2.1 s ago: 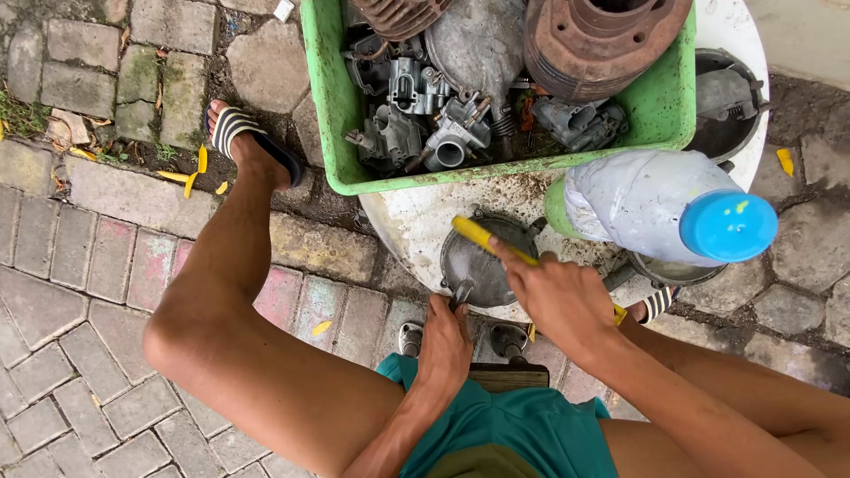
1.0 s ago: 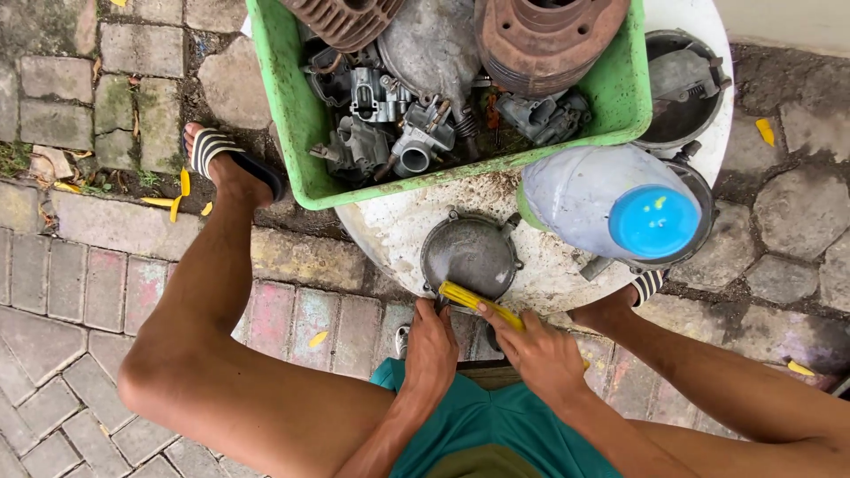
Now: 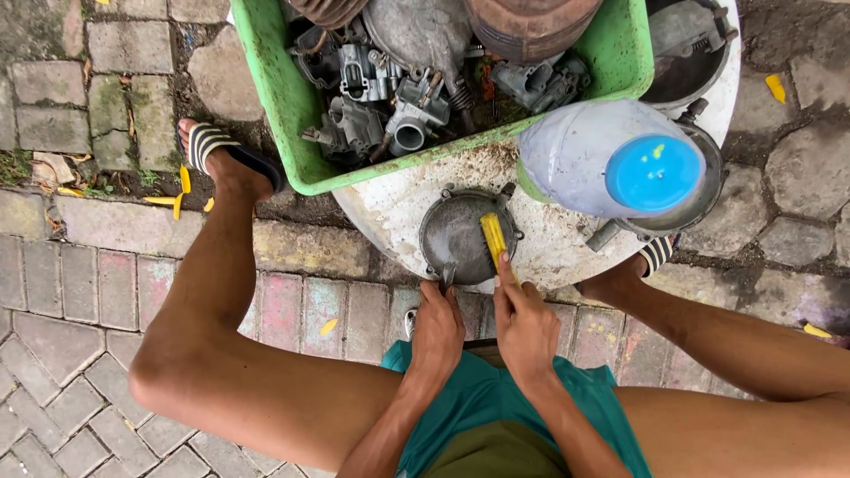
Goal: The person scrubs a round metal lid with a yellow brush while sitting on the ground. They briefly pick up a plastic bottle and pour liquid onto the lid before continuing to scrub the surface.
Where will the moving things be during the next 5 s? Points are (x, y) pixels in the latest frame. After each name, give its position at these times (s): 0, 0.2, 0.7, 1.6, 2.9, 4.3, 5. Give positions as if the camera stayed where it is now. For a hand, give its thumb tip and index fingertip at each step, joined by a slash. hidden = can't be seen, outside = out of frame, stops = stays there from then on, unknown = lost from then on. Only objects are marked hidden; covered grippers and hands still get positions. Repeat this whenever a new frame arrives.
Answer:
yellow scrub brush: (499, 254) (480, 275) (522, 239) (478, 202) (494, 250) (507, 215) (504, 223)
round domed metal lid: (467, 238) (464, 239) (467, 238) (469, 240) (464, 244) (446, 238) (443, 235)
left hand: (451, 293)/(445, 296) (450, 296)/(447, 301) (454, 292)/(445, 298) (458, 292)/(450, 300) (418, 299)/(425, 283) (396, 270)/(398, 258) (399, 270)/(394, 253)
right hand: (499, 287)/(501, 258) (487, 305)/(485, 275) (520, 272)/(529, 239) (491, 222)/(479, 205) (518, 275)/(491, 241) (526, 247)/(515, 243) (525, 262)/(507, 227)

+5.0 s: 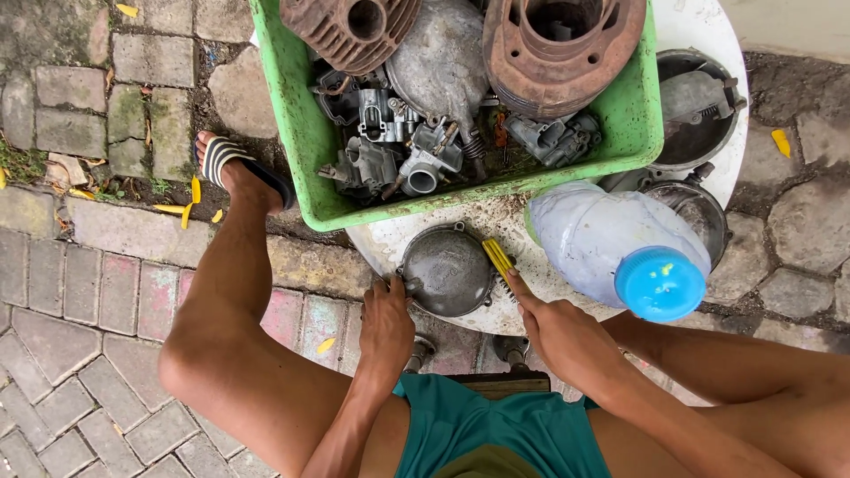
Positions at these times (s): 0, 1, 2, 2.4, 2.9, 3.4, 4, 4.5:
yellow scrub brush: (507, 271) (498, 296) (504, 286) (506, 308) (516, 280) (509, 311) (511, 301) (515, 270)
left hand: (400, 303)/(397, 285) (390, 324)/(402, 291) (439, 318)/(443, 330) (459, 315)/(460, 338) (462, 321)/(458, 343) (464, 320)/(461, 343) stops
right hand: (525, 313)/(510, 274) (488, 341)/(505, 285) (493, 332)/(510, 276) (494, 354)/(513, 300) (510, 313)/(523, 266) (501, 355)/(514, 301) (503, 345)/(517, 292) (509, 307)/(519, 257)

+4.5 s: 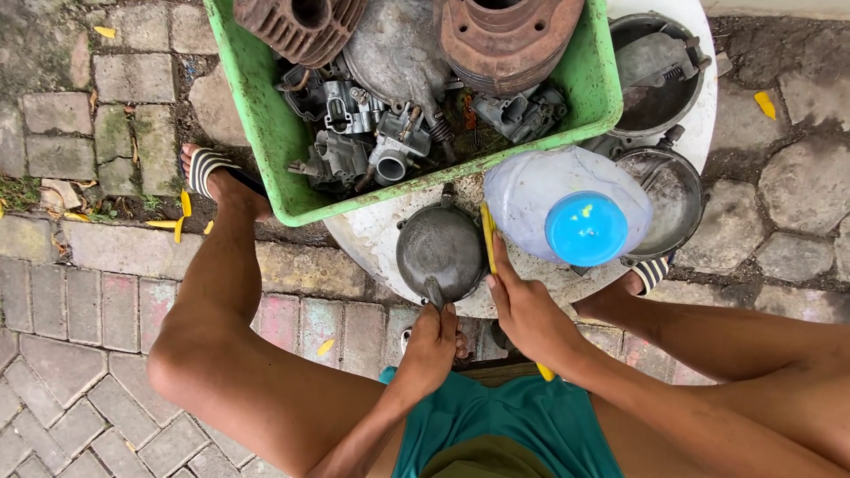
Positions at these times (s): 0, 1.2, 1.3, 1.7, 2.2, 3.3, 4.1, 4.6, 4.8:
yellow scrub brush: (491, 248) (493, 274) (492, 252) (493, 266) (487, 272) (486, 249) (492, 242) (486, 251) (459, 282)
left hand: (454, 305)/(450, 325) (454, 302)/(451, 321) (455, 304)/(452, 321) (461, 300)/(461, 320) (460, 304)/(459, 319) (449, 298)/(446, 317) (452, 304)/(449, 323) (447, 313)/(442, 328) (437, 315)/(441, 332)
right hand: (488, 285)/(495, 235) (491, 317)/(499, 263) (493, 283)/(496, 238) (488, 302)/(503, 249) (485, 324)/(497, 266) (495, 278)/(508, 273) (501, 273)/(513, 269) (498, 280)/(508, 278) (477, 303)/(492, 299)

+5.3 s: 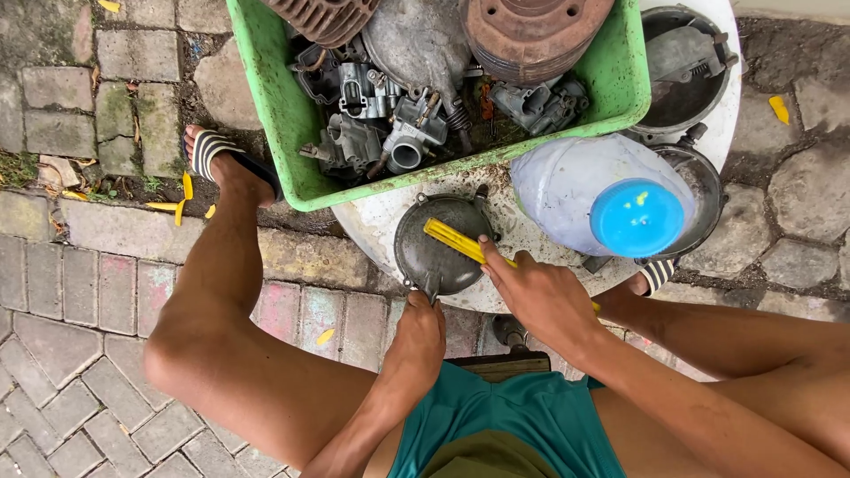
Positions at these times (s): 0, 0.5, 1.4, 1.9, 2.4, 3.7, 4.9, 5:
yellow scrub brush: (473, 250) (439, 268) (452, 279) (471, 253) (476, 231) (477, 256) (499, 257) (490, 253)
round domed metal lid: (444, 244) (439, 237) (447, 236) (444, 238) (441, 240) (448, 247) (441, 282) (441, 283)
left hand: (430, 332)/(433, 299) (405, 307)/(408, 306) (402, 293)/(410, 307) (398, 294)/(406, 310) (398, 293)/(407, 311) (371, 279)/(383, 271) (389, 252)/(392, 254) (391, 253)/(392, 256)
right hand: (485, 282)/(476, 245) (465, 290)/(447, 256) (473, 314)/(468, 265) (494, 294)/(496, 243) (492, 269)/(498, 220) (504, 271)/(495, 251) (518, 277)/(523, 270) (511, 273)/(514, 261)

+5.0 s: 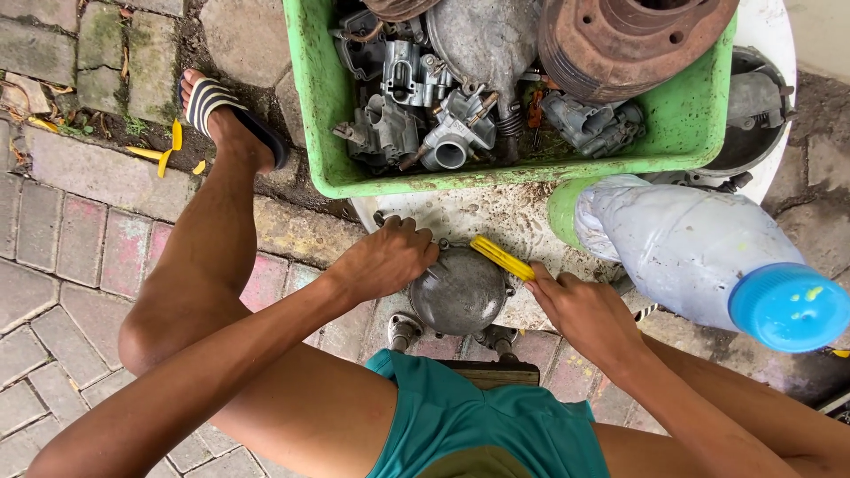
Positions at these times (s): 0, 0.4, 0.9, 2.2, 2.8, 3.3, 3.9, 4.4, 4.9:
yellow scrub brush: (515, 267) (523, 271) (524, 270) (505, 261) (509, 268) (512, 286) (501, 321) (509, 311) (493, 339)
left hand: (411, 251)/(409, 254) (413, 254)/(411, 254) (411, 252)/(412, 253) (409, 248)/(415, 249) (408, 251)/(419, 243) (409, 248)/(415, 247) (413, 242)/(431, 227) stops
right hand: (536, 292)/(538, 279) (542, 298)/(548, 293) (545, 295)/(547, 294) (517, 287)/(517, 274) (514, 297)/(525, 273) (509, 318)/(519, 298) (493, 354)/(498, 337) (499, 336)/(489, 351) (484, 365)/(474, 363)

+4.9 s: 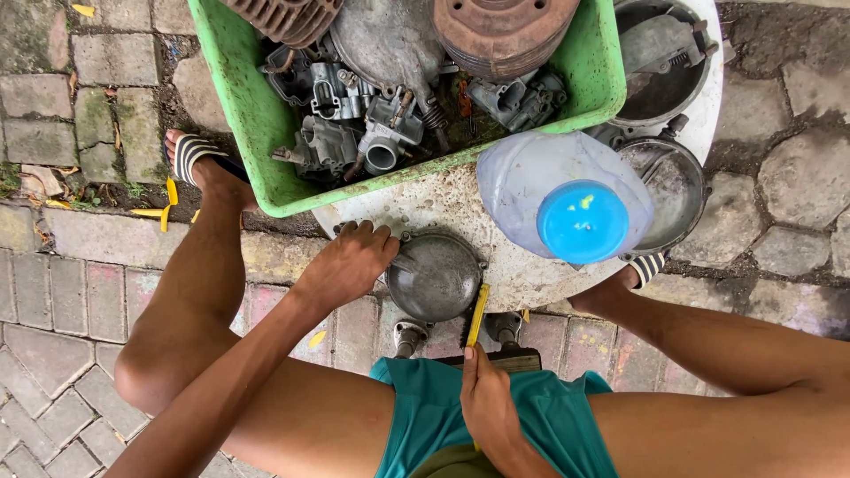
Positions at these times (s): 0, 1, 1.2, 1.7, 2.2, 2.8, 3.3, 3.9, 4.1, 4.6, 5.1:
yellow scrub brush: (474, 329) (469, 333) (486, 330) (480, 290) (474, 245) (464, 260) (464, 286) (488, 271) (486, 278) (487, 289) (496, 274)
round domed metal lid: (433, 276) (434, 277) (435, 280) (459, 267) (470, 261) (473, 261) (472, 260) (472, 261) (471, 261) (469, 261) (464, 269)
left hand: (373, 247)/(390, 236) (374, 246)/(389, 236) (366, 270)/(386, 249) (407, 322)/(413, 311) (441, 312)/(438, 317) (442, 315)/(440, 318) (442, 312)/(440, 314) (442, 310)/(438, 314) (441, 311)/(439, 317) (439, 310)/(436, 316) (441, 317)/(438, 340)
right hand: (467, 355)/(461, 355) (461, 355)/(450, 364) (487, 358)/(470, 358) (512, 330)/(481, 281) (522, 289)/(474, 243) (508, 290)/(462, 253) (510, 315)/(460, 280) (527, 310)/(488, 271) (518, 314)/(488, 275) (526, 323)/(486, 287) (520, 309)/(501, 270)

